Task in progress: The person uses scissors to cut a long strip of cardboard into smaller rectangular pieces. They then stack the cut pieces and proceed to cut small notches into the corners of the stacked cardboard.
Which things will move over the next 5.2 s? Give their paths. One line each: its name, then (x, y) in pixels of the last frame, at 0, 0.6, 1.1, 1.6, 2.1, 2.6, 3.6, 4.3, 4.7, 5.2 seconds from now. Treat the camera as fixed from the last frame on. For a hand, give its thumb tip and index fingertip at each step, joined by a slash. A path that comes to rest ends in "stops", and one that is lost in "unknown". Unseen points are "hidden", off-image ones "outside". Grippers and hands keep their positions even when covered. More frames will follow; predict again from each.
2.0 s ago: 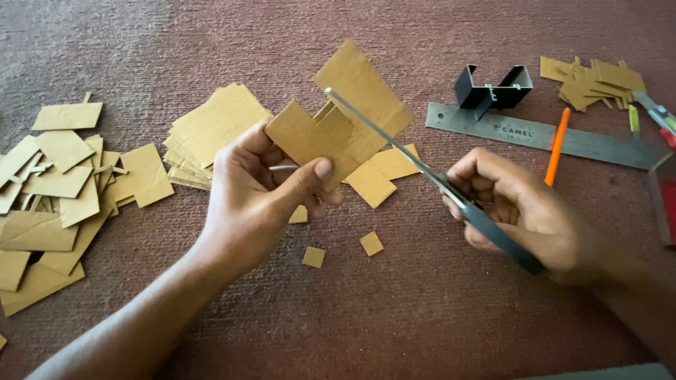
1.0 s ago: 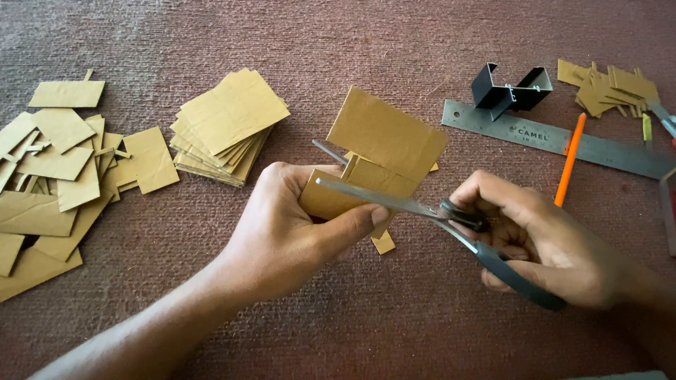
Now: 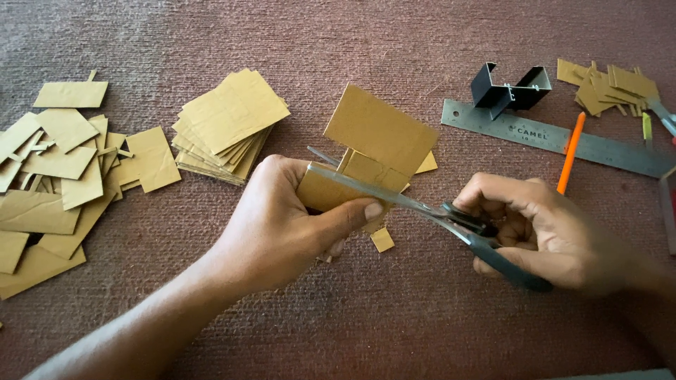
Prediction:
black-handled scissors: (435, 215) (439, 214) (435, 216) (430, 219) (428, 219) (429, 224) (425, 226) (417, 227) (422, 206) (443, 163)
notched cardboard piece: (380, 137) (398, 137) (399, 140) (408, 151) (416, 157) (418, 162) (422, 172) (430, 189) (408, 156) (339, 80)
left hand: (383, 209)/(366, 234) (381, 207)/(350, 246) (379, 207)/(334, 244) (385, 218)/(345, 250) (387, 227)/(362, 260) (392, 232)/(338, 262) (400, 243)/(364, 268) (400, 249)/(382, 267) (365, 211)/(368, 233) (328, 138)/(310, 169)
right hand: (472, 257)/(458, 237) (468, 273)/(460, 237) (467, 262)/(453, 239) (459, 287)/(452, 242) (454, 285)/(452, 243) (457, 290)/(450, 243) (444, 297)/(445, 244) (442, 305)/(440, 234) (439, 277)/(451, 201) (463, 221)/(478, 183)

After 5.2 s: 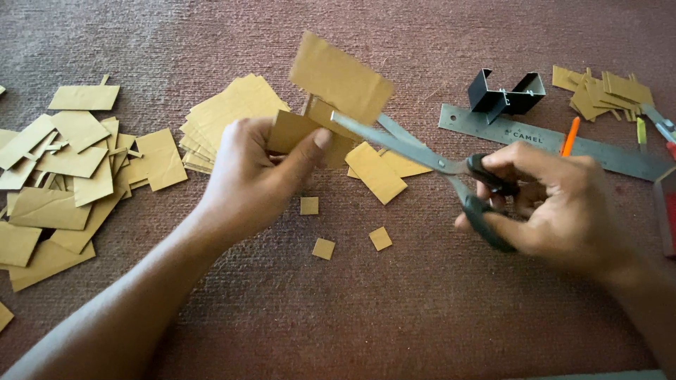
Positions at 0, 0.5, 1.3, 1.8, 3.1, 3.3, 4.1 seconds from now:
black-handled scissors: (441, 165) (468, 125) (531, 96) (463, 163) (436, 214) stops
notched cardboard piece: (341, 84) (354, 82) (425, 20) (349, 146) (362, 177) (363, 177) (357, 170)
cardboard rectangle with thin tab: hidden (326, 143) (332, 169) (327, 153) stops
left hand: (330, 139)/(312, 169) (330, 139)/(310, 185) (346, 144)/(318, 144) (342, 153)/(338, 166) (378, 198)/(350, 234) (380, 197)/(353, 231) (372, 192)/(351, 218)
right hand: (461, 221)/(475, 183) (480, 173)/(516, 149) (529, 143)/(558, 115) (476, 236)/(483, 175) (460, 270)/(453, 237) (465, 272)/(456, 239) (451, 259)/(451, 236)

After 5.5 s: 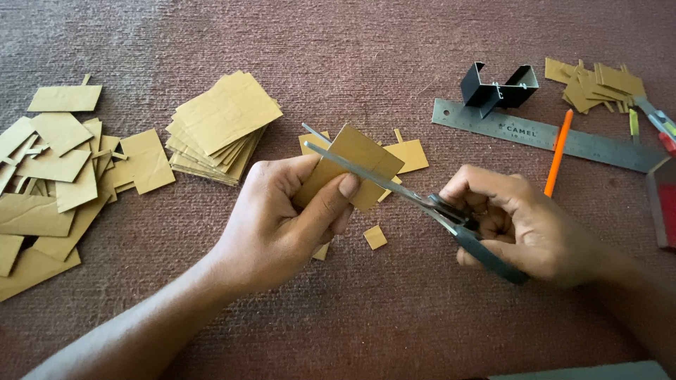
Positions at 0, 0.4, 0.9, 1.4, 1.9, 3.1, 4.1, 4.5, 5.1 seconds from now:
black-handled scissors: (427, 206) (425, 206) (418, 206) (415, 196) (428, 209) (408, 221) (422, 185) (438, 161) (422, 176)
notched cardboard piece: (351, 169) (350, 168) (354, 165) (348, 153) (369, 202) (378, 223) (358, 193) (318, 156) (317, 130)
left hand: (355, 182)/(335, 227) (354, 183)/(337, 222) (326, 161)/(314, 209) (364, 194)/(361, 178) (372, 209)/(396, 206) (360, 240)/(381, 252) (378, 213)/(355, 208) (343, 167)/(322, 164) (346, 172)/(349, 146)
right hand: (451, 254)/(444, 225) (447, 250)/(446, 228) (445, 273)/(436, 219) (442, 263)/(442, 207) (461, 269)/(460, 222) (433, 290)/(440, 205) (436, 260)/(453, 176) (450, 231)/(475, 165) (451, 243)/(458, 204)

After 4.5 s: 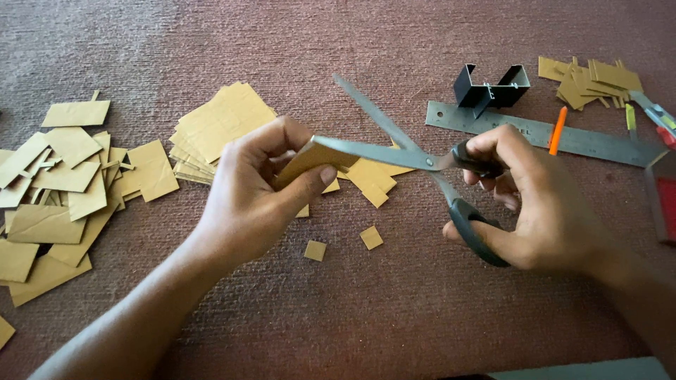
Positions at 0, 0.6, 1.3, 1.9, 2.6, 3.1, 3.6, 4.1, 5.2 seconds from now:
black-handled scissors: (430, 163) (415, 178) (414, 214) (414, 214) (414, 213) (411, 219) (438, 180) (539, 172) (574, 266)
notched cardboard piece: (315, 161) (313, 136) (354, 161) (353, 159) (349, 150) (357, 160) (367, 170) stops
left hand: (336, 171)/(315, 169) (338, 176)/(341, 151) (368, 212)/(375, 213) (365, 209)/(378, 207) (360, 201)/(358, 216) (368, 213)/(351, 237) (341, 206)/(328, 221) (282, 153)/(291, 131) (226, 146)/(199, 89)
right hand: (444, 231)/(466, 165) (445, 242)/(450, 204) (457, 273)/(445, 239) (453, 275)/(445, 242) (448, 265)/(449, 240) (443, 271)/(442, 247) (473, 250)/(465, 184) (563, 249)/(610, 165) (556, 315)/(641, 282)

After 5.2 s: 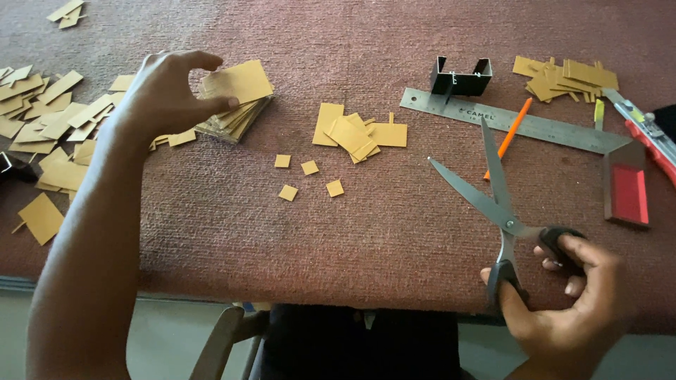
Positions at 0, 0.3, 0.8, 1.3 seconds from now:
black-handled scissors: (510, 225) (512, 224) (536, 328) (367, 303)
plain rectangular cardboard sheet: (238, 83) (236, 76) (233, 195) (238, 245)
left hand: (234, 105)/(221, 63) (236, 103)/(223, 52) (279, 231)/(219, 165) (296, 271)/(258, 221)
right hand: (492, 267)/(565, 239) (488, 270)/(565, 241) (545, 322)/(478, 352) (357, 359)/(374, 324)

